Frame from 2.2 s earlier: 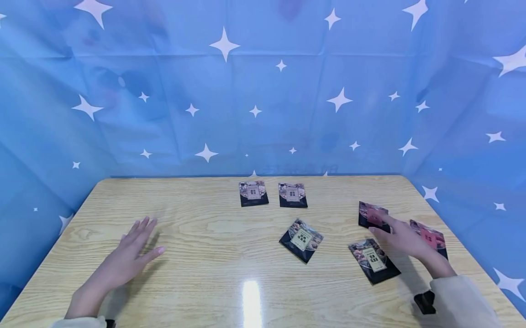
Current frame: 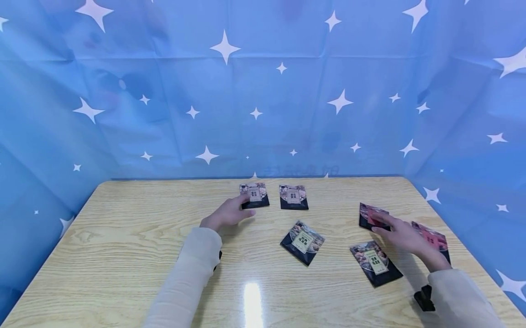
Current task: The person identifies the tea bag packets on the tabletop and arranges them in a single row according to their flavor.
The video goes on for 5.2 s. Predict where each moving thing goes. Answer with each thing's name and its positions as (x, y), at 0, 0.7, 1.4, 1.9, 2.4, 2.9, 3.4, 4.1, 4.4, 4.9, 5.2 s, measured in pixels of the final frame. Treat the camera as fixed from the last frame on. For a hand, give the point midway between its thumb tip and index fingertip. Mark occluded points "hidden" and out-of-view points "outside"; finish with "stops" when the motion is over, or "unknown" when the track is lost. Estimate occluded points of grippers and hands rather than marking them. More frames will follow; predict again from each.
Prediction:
pale pink and black tea packet: (254, 195) (241, 207) (226, 218) (227, 217) (221, 220) (196, 225) (174, 230) stops
left hand: (258, 203) (240, 217) (225, 221) (239, 214) (232, 218) (208, 222) (185, 226) (179, 228) stops

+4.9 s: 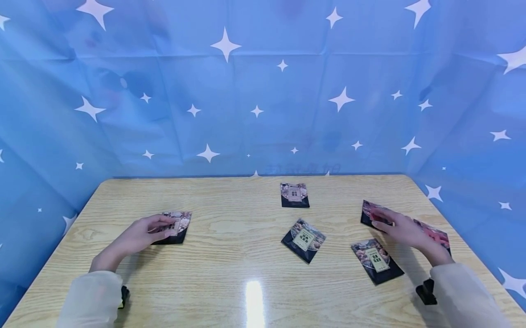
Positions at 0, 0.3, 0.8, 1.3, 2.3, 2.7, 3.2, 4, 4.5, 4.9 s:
pale pink and black tea packet: (294, 195) (294, 195) (294, 195) (294, 195) (293, 196) (289, 200) (286, 202) (262, 210) (237, 220) (222, 224)
right hand: (379, 215) (372, 202) (330, 195) (307, 195) (304, 196) (300, 199) (295, 200) (269, 210) (243, 224) (227, 229)

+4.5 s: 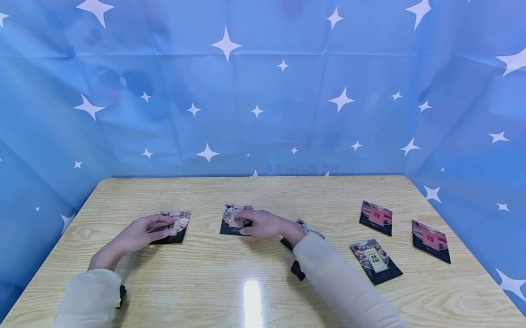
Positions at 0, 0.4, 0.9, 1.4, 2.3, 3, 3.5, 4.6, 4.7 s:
pale pink and black tea packet: (237, 220) (221, 224) (210, 228) stops
right hand: (243, 223) (226, 229) (214, 231) (212, 229) (250, 211) (291, 217) (311, 231) (307, 245) (305, 243)

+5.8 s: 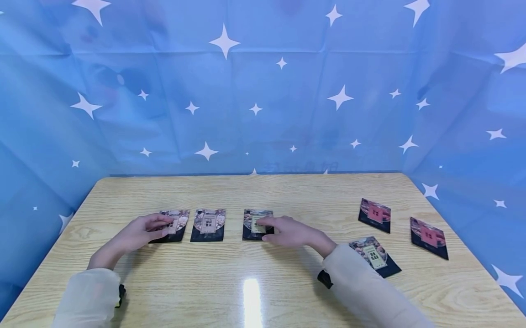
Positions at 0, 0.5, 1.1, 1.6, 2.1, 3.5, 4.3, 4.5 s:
green and black tea packet: (258, 225) (249, 224) stops
green and black tea packet: (375, 258) (375, 258) (375, 258) (375, 258) (375, 258) (369, 256) (332, 239) (324, 236)
right hand: (265, 230) (255, 229) (253, 226) (271, 221) (307, 224) (377, 250) (340, 236) (333, 234)

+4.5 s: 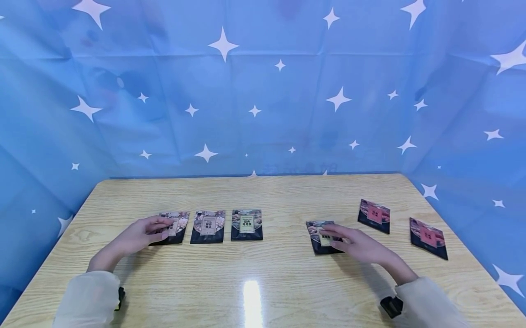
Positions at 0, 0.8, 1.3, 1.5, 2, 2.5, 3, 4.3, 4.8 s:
green and black tea packet: (324, 237) (297, 229) (288, 226) (285, 225) stops
right hand: (332, 235) (304, 227) (295, 225) (292, 224) (289, 223) (289, 222) (299, 219) unknown

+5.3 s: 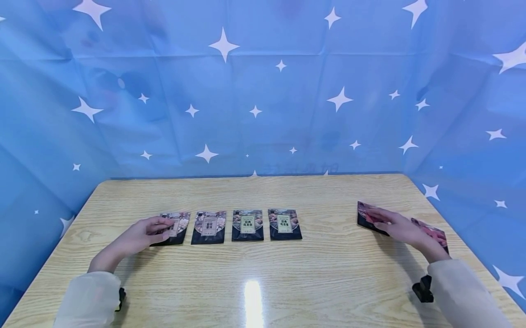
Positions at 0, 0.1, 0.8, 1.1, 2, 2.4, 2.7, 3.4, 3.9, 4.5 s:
red and black tea packet: (374, 219) (372, 219) (357, 222) (345, 223) (324, 225) stops
right hand: (377, 216) (375, 217) (362, 221) (351, 223) (329, 225) (327, 224) (326, 223) (328, 222) (339, 220) (371, 216)

